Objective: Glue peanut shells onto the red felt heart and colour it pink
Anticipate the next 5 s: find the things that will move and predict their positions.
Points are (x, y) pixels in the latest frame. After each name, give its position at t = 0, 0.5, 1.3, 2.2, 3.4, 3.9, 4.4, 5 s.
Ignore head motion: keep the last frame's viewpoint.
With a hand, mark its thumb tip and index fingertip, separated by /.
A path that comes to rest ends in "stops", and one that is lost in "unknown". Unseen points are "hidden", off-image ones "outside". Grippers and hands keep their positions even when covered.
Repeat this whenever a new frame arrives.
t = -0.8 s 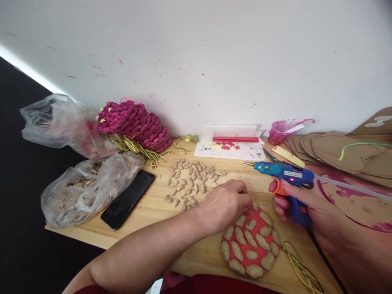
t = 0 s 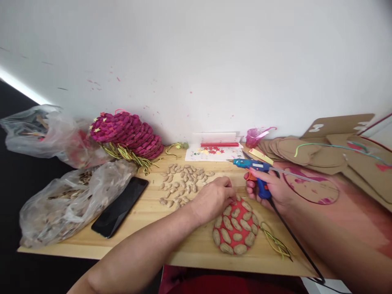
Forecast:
blue hot glue gun: (258, 168) (253, 164) (254, 164) (255, 165) (252, 166) stops
right hand: (247, 170)/(248, 177) (241, 167)/(242, 174) (243, 170)/(243, 174) (243, 169)/(243, 177) (240, 171)/(241, 179) stops

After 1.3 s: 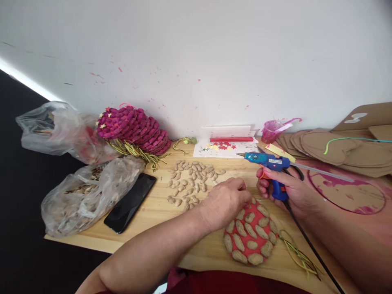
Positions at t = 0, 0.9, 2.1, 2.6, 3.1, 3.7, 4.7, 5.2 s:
left hand: (249, 202)/(248, 205) (248, 201)/(247, 206) (248, 202)/(247, 207) (247, 201)/(247, 207) (247, 202)/(247, 206) (248, 201)/(247, 206) outside unknown

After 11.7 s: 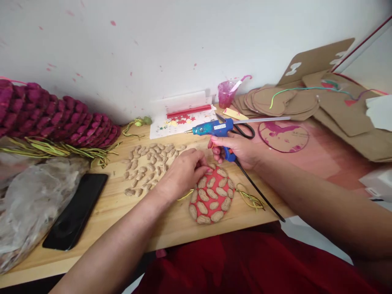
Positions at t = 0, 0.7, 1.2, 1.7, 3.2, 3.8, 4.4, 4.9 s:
blue hot glue gun: (220, 129) (226, 125) (224, 130) (230, 122) (225, 129) (225, 130) stops
red felt heart with peanut shells: (212, 194) (212, 193) (208, 208) (216, 198) (216, 192) stops
left hand: (206, 166)/(204, 169) (188, 188)/(187, 192) (188, 187)/(188, 193) (204, 170)/(206, 173) (166, 189)/(171, 185) (170, 196)/(173, 197) (181, 219)/(192, 208) (167, 218)/(180, 207)
right hand: (208, 138)/(212, 146) (213, 131)/(215, 143) (216, 137)/(218, 148) (218, 126)/(219, 141) (216, 138)/(218, 150) (214, 139)/(216, 151) stops

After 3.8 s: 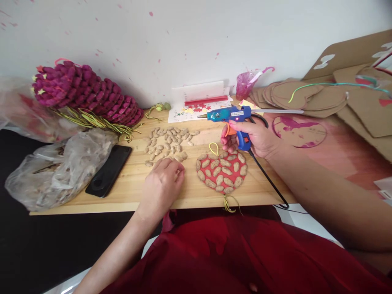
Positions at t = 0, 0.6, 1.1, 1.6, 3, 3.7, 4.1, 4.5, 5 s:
left hand: (181, 170)/(183, 173) (189, 190)/(199, 183) (177, 186)/(189, 180) (175, 187)/(188, 180) (161, 184)/(179, 174) (136, 189)/(152, 180) (142, 189)/(161, 182) (139, 196)/(158, 185) (127, 181)/(127, 184)

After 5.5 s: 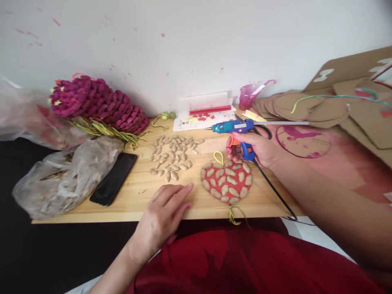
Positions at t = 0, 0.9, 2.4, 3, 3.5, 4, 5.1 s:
blue hot glue gun: (241, 128) (257, 118) (318, 146) (323, 150) stops
red felt heart with peanut shells: (227, 182) (230, 168) stops
left hand: (183, 201)/(191, 184) (213, 178)/(213, 154) (208, 178)/(213, 173) (208, 179)/(214, 175) (209, 179)/(214, 176) (210, 181)/(212, 182) (213, 183)/(217, 176)
right hand: (229, 135)/(231, 146) (243, 118)/(240, 132) (298, 162)/(300, 149) (310, 153)/(308, 143) (303, 165)/(302, 163) unknown

